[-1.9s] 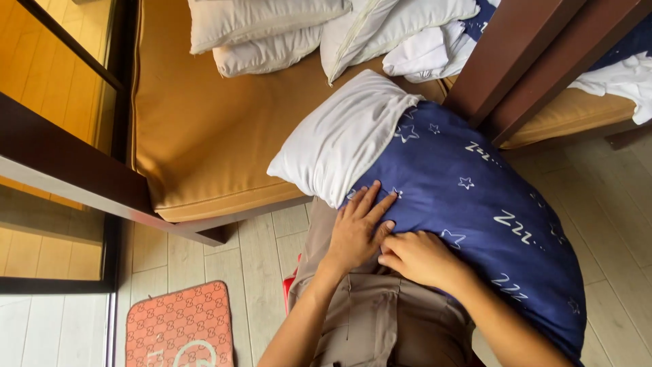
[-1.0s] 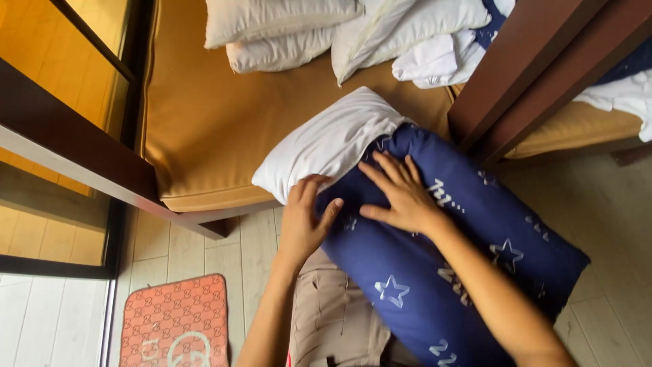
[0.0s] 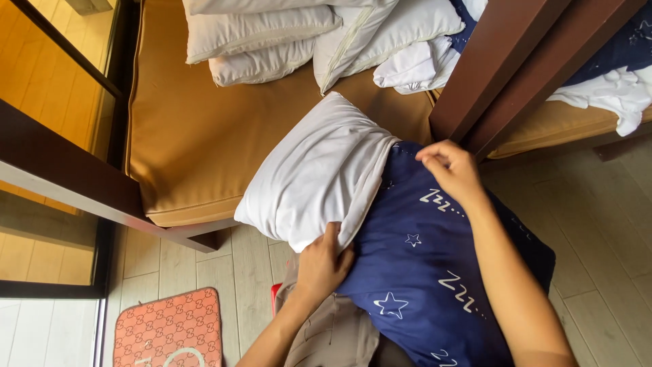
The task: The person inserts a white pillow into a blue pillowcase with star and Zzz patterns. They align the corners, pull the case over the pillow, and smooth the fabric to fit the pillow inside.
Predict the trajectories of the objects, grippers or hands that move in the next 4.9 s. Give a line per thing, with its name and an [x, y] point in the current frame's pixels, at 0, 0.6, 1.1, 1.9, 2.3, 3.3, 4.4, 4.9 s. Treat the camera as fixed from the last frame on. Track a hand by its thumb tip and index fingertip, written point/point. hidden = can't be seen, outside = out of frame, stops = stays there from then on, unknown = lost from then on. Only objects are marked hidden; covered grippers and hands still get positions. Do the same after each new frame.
blue pillow with star and Zzz pattern: [438, 255] [429, 256] [445, 270] [459, 272] [437, 275] [441, 250] [462, 252] [446, 265]
white pillowcase: [318, 173] [327, 169] [331, 166] [328, 173] [338, 170] [344, 144] [353, 153] [341, 162]
left hand: [350, 253]/[340, 234] [313, 184]/[305, 177] [348, 225]/[351, 229] [416, 213]/[416, 209] [399, 245]/[400, 229] [314, 195]/[303, 181] [362, 222]/[362, 207] [361, 220]/[350, 201]
right hand: [420, 162]/[416, 157] [398, 190]/[412, 160] [402, 183]/[416, 153] [414, 198]/[423, 179] [429, 179]/[435, 167] [361, 225]/[330, 200] [364, 226]/[365, 209] [406, 229]/[391, 208]

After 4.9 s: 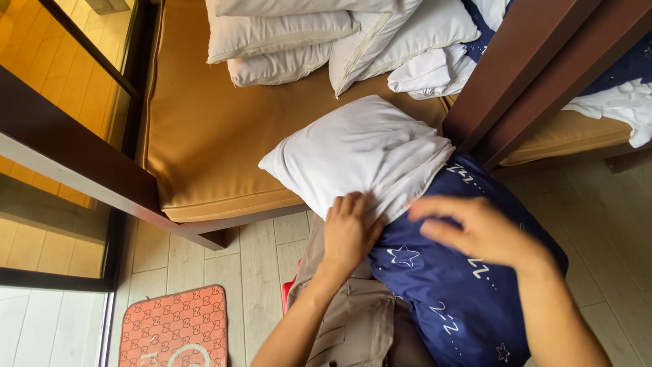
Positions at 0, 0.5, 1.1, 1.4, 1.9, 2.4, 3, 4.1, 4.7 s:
blue pillow with star and Zzz pattern: [464, 265] [472, 268] [486, 261] [498, 242] [482, 253] [462, 271] [492, 251] [491, 251] [498, 250]
white pillowcase: [359, 161] [357, 171] [365, 159] [376, 125] [362, 160] [368, 162] [356, 176] [367, 184] [377, 180]
left hand: [378, 219]/[368, 199] [364, 220]/[358, 213] [397, 191]/[400, 196] [339, 103]/[342, 105] [341, 151]/[340, 143] [387, 206]/[393, 202] [333, 192]/[335, 179] [245, 178]/[225, 164] [258, 195]/[247, 194]
right hand: [426, 228]/[411, 207] [436, 193]/[430, 188] [440, 197]/[432, 194] [478, 161]/[473, 161] [420, 221]/[423, 227] [431, 46]/[448, 32] [408, 101]/[415, 86] [463, 115]/[449, 111] [480, 110]/[460, 109]

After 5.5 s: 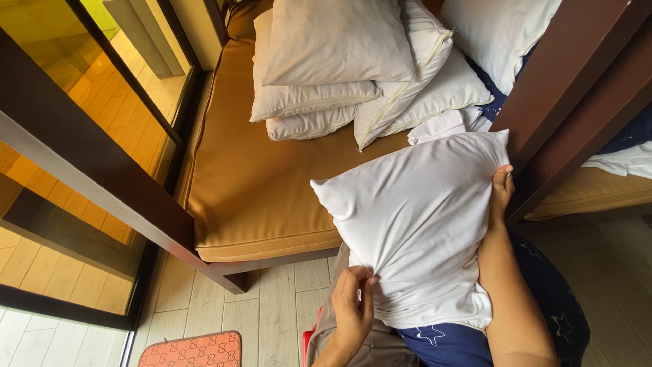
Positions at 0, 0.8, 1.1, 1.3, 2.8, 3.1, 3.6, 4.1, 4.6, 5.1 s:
blue pillow with star and Zzz pattern: [525, 306] [501, 309] [507, 318] [507, 317] [536, 297] [649, 195] [508, 265] [509, 275] [493, 269] [507, 277]
white pillowcase: [418, 224] [403, 216] [406, 218] [407, 217] [410, 205] [412, 120] [384, 184] [383, 200] [382, 194] [388, 191]
left hand: [369, 277]/[372, 276] [408, 291]/[397, 262] [408, 291]/[399, 262] [408, 288]/[399, 261] [487, 273]/[463, 239] [467, 231]/[432, 188] [398, 261]/[387, 250] [399, 290]/[395, 286] [331, 209]/[342, 225] [344, 195]/[344, 206]
right hand: [510, 164]/[490, 172] [473, 196]/[475, 205] [488, 208]/[491, 220] [487, 206]/[489, 225] [488, 204]/[503, 198] [484, 180]/[489, 158] [422, 282]/[421, 255] [415, 289]/[402, 253] [390, 287]/[395, 254] [414, 261]/[429, 247]

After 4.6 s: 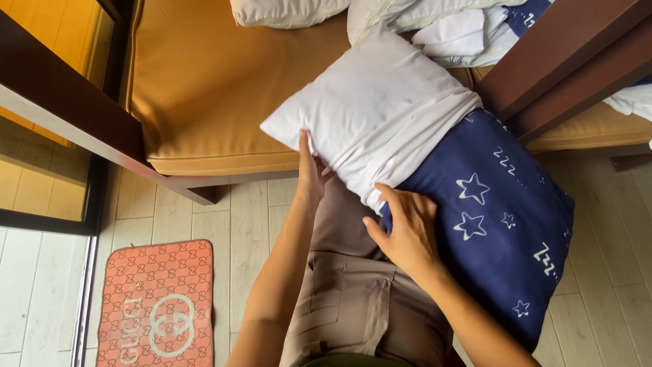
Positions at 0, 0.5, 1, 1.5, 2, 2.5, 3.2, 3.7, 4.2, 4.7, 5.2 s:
blue pillow with star and Zzz pattern: [484, 214] [493, 221] [500, 220] [530, 241] [482, 245] [485, 247] [507, 258] [518, 266] [510, 274] [566, 273] [564, 225]
white pillowcase: [372, 114] [379, 111] [381, 122] [403, 157] [366, 144] [398, 139] [427, 126] [420, 136] [421, 144] [452, 144] [507, 59]
left hand: [307, 128]/[319, 147] [324, 111]/[323, 124] [311, 126]/[310, 136] [301, 142]/[304, 146] [284, 113]/[271, 118] [462, 132]/[454, 120] [481, 187]/[485, 179] [493, 240]/[491, 231] [465, 250]/[453, 250] [485, 263]/[459, 216] [455, 179]/[432, 140]
right hand: [366, 222]/[378, 188] [396, 196]/[414, 181] [403, 190]/[407, 171] [470, 275]/[451, 254] [536, 284]/[521, 250] [503, 155]/[505, 163] [461, 197]/[478, 182] [465, 204]/[483, 182] [471, 222]/[497, 193] [557, 216]/[584, 176] [421, 262]/[429, 214]

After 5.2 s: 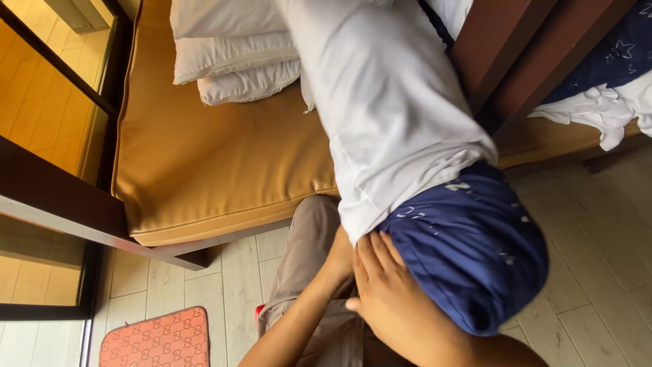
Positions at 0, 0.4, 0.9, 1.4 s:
blue pillow with star and Zzz pattern: [469, 245] [389, 266] [397, 268] [404, 282]
white pillowcase: [392, 112] [351, 149] [354, 146] [350, 183]
left hand: [377, 217]/[353, 185] [325, 248]/[315, 234] [325, 238]/[321, 230] [332, 307]/[330, 305]
right hand: [354, 300]/[348, 253] [392, 260]/[384, 213] [362, 242]/[370, 208] [383, 252]/[403, 220]

